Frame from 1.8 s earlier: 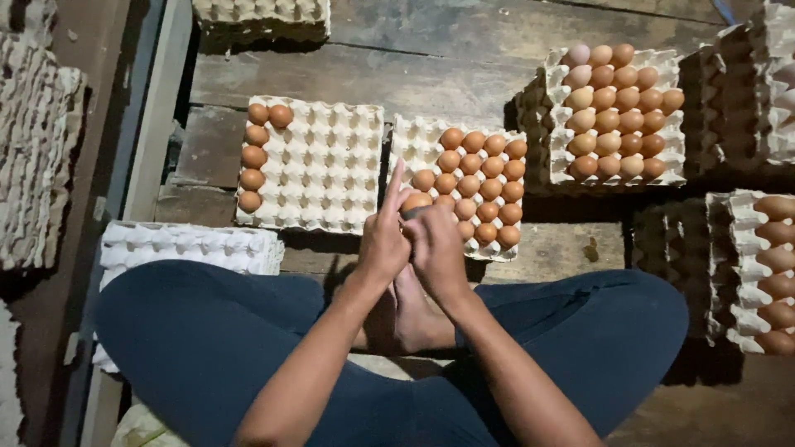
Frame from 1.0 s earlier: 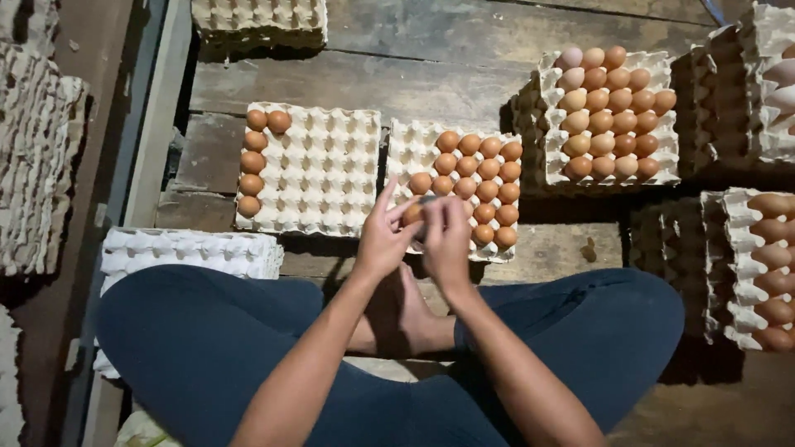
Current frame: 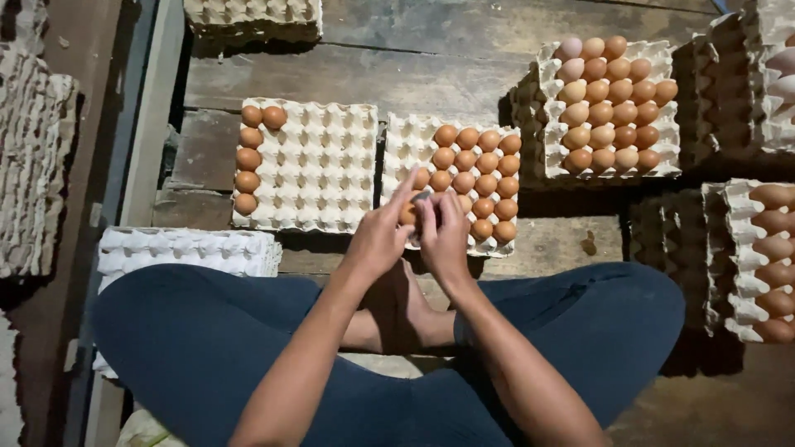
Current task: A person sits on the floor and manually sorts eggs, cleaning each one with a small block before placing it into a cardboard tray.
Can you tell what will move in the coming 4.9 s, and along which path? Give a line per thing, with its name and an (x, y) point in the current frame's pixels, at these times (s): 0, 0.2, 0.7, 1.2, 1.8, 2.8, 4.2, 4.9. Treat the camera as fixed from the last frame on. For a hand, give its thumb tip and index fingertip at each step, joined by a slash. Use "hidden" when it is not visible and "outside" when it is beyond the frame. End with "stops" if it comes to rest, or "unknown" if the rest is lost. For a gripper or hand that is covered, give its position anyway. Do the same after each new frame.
left hand: (411, 233)/(412, 169) (428, 239)/(415, 174) (416, 220)/(396, 168) (434, 235)/(422, 208) (424, 229)/(415, 198) stops
right hand: (420, 199)/(421, 212) (425, 188)/(428, 196) (433, 196)/(422, 208) (452, 191)/(439, 196) (438, 198)/(430, 208) (432, 204)/(424, 214) (438, 198)/(428, 212) (438, 201)/(430, 214)

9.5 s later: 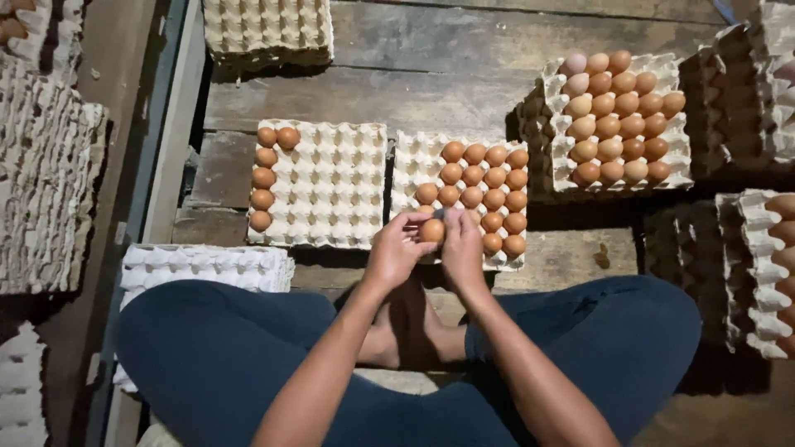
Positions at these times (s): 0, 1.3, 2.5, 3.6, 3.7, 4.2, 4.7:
small dark grey cleaning block: (441, 216) (443, 212) (428, 218) (446, 216) (446, 222) (438, 214) (463, 220)
left hand: (439, 248)/(427, 214) (443, 243)/(432, 216) (422, 242)/(407, 192) (449, 258)/(422, 189) (445, 249)/(410, 189) (439, 240)/(417, 194) (433, 234)/(426, 207)
right hand: (449, 212)/(442, 226) (450, 208)/(445, 222) (422, 224)/(432, 227) (453, 205)/(445, 216) (454, 208)/(445, 217) (445, 211)/(439, 219) (477, 195)/(469, 206)

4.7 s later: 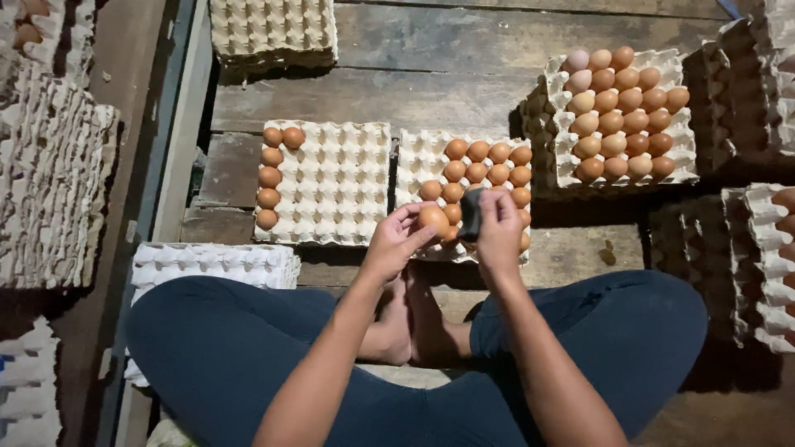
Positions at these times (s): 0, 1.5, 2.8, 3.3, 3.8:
brown egg: (434, 222) (449, 229) (443, 225) (456, 231) (432, 221)
small dark grey cleaning block: (470, 214) (461, 217) (455, 231) (466, 212) (442, 239)
left hand: (439, 228)/(433, 202) (457, 245)/(446, 219) (454, 246)/(447, 211) (464, 250)/(460, 219) (443, 234)/(434, 209)
right hand: (483, 189)/(475, 200) (486, 202)/(473, 207) (471, 210)/(464, 225) (478, 202)/(468, 213) (454, 215)/(446, 227)

